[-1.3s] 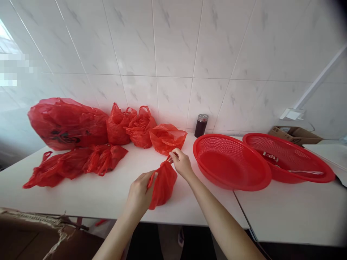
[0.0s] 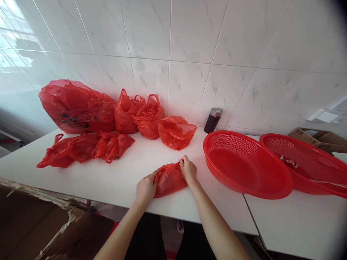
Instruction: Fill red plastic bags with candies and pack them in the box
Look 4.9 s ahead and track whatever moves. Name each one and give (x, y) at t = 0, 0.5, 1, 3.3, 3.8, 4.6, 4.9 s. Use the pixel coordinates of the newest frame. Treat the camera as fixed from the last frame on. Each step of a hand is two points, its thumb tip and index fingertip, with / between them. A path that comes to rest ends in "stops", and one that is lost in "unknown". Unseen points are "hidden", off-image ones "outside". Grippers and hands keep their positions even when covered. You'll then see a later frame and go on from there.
small red plastic bag: (170, 180) (170, 178) (166, 182) (130, 146) stops
red plastic colander: (306, 165) (306, 165) (306, 165) hidden (313, 148) (234, 156) (232, 154)
red plastic colander: (247, 165) (247, 165) (247, 165) (247, 165) (263, 175) (300, 160) (300, 160)
red and white wrapped candies: hidden hidden hidden hidden (291, 139) (238, 155) (235, 155)
left hand: (157, 176)/(160, 170) (157, 173)/(160, 170) (150, 183)/(151, 192) unknown

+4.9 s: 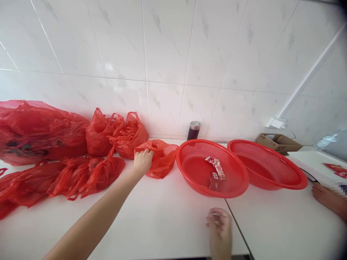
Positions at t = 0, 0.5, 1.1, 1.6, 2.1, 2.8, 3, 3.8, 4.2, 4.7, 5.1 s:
small red plastic bag: (153, 154) (156, 155) (142, 186) (140, 211) (162, 225) (176, 220) (181, 221) (180, 239) (184, 234) (190, 227) (185, 220)
dark red wrapped candies: (214, 182) (214, 182) (214, 182) (214, 182) (214, 182) (214, 182) (214, 182) (214, 182) (214, 180) (193, 185) (181, 208)
left hand: (154, 159)/(153, 154) (156, 150)/(154, 151) (140, 187)/(143, 195) (104, 210)/(106, 210) (148, 226)/(152, 212) (168, 228)/(172, 232) (156, 237)/(149, 239) (142, 234)/(155, 205) unknown
right hand: (209, 212)/(212, 208) (147, 180)/(148, 170) (158, 179)/(156, 171) (199, 189)/(201, 188) (189, 213)/(193, 203) (184, 225)/(179, 227) (206, 239)/(194, 217) (201, 229)/(179, 206) (219, 193)/(211, 179) (194, 196)/(195, 182) (187, 208)/(180, 189)

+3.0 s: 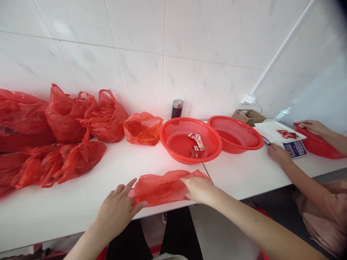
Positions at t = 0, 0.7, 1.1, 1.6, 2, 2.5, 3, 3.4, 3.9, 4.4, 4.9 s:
small red plastic bag: (165, 188) (164, 200) (167, 195) (172, 189) (167, 185) (167, 183) (167, 180) (154, 181) (154, 181) (140, 181) (126, 188)
dark red wrapped candies: (195, 152) (195, 152) (195, 153) (173, 155) (164, 176) (164, 176) (164, 176) (161, 177) (158, 178) hidden hidden
red and white wrapped candies: (197, 140) (197, 140) (197, 140) (197, 140) (197, 140) (189, 137) (176, 132) (148, 178) (145, 183) hidden hidden
left hand: (143, 203)/(138, 206) (129, 202)/(140, 178) unknown
right hand: (186, 196)/(177, 183) (177, 184)/(159, 172) (199, 162)/(192, 153) (173, 163)/(175, 152) (168, 175)/(163, 161) unknown

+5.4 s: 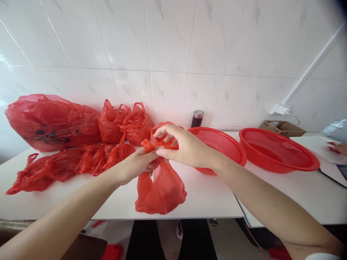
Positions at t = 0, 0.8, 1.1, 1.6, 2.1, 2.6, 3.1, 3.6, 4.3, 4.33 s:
small red plastic bag: (160, 188) (166, 185) (158, 187) (161, 194) (163, 199) (167, 187) (164, 181) (167, 185) (143, 171) (144, 173)
left hand: (165, 149)/(163, 162) (154, 162)/(162, 159) (140, 176)/(137, 188) (149, 172)/(152, 181) (157, 173)/(159, 181) (157, 170)/(154, 172) (144, 169)/(141, 171) (152, 179)/(157, 169) (141, 160)/(140, 169) (141, 160)/(140, 169)
right hand: (159, 153)/(157, 145) (163, 159)/(159, 163) (188, 163)/(188, 173) (174, 181)/(177, 183) (165, 186)/(169, 188) (176, 172)/(178, 175) (185, 174)/(184, 180) (185, 175)/(184, 180) (181, 175)/(183, 175) (180, 175)/(182, 175)

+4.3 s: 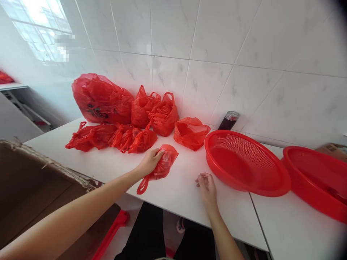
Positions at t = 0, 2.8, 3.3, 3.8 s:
small red plastic bag: (163, 162) (34, 194) (35, 188) (36, 180)
left hand: (164, 149)/(161, 158) (36, 185)/(32, 187) unknown
right hand: (199, 176)/(200, 177) (108, 224)/(100, 205) unknown

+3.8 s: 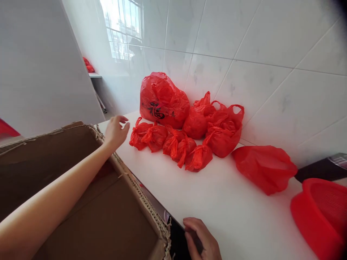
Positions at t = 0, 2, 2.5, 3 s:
small red plastic bag: (198, 157) (94, 178) (93, 183) (91, 192)
left hand: (126, 125)/(126, 123) (84, 153)/(79, 151) (169, 129)/(167, 128) (188, 144)/(185, 138)

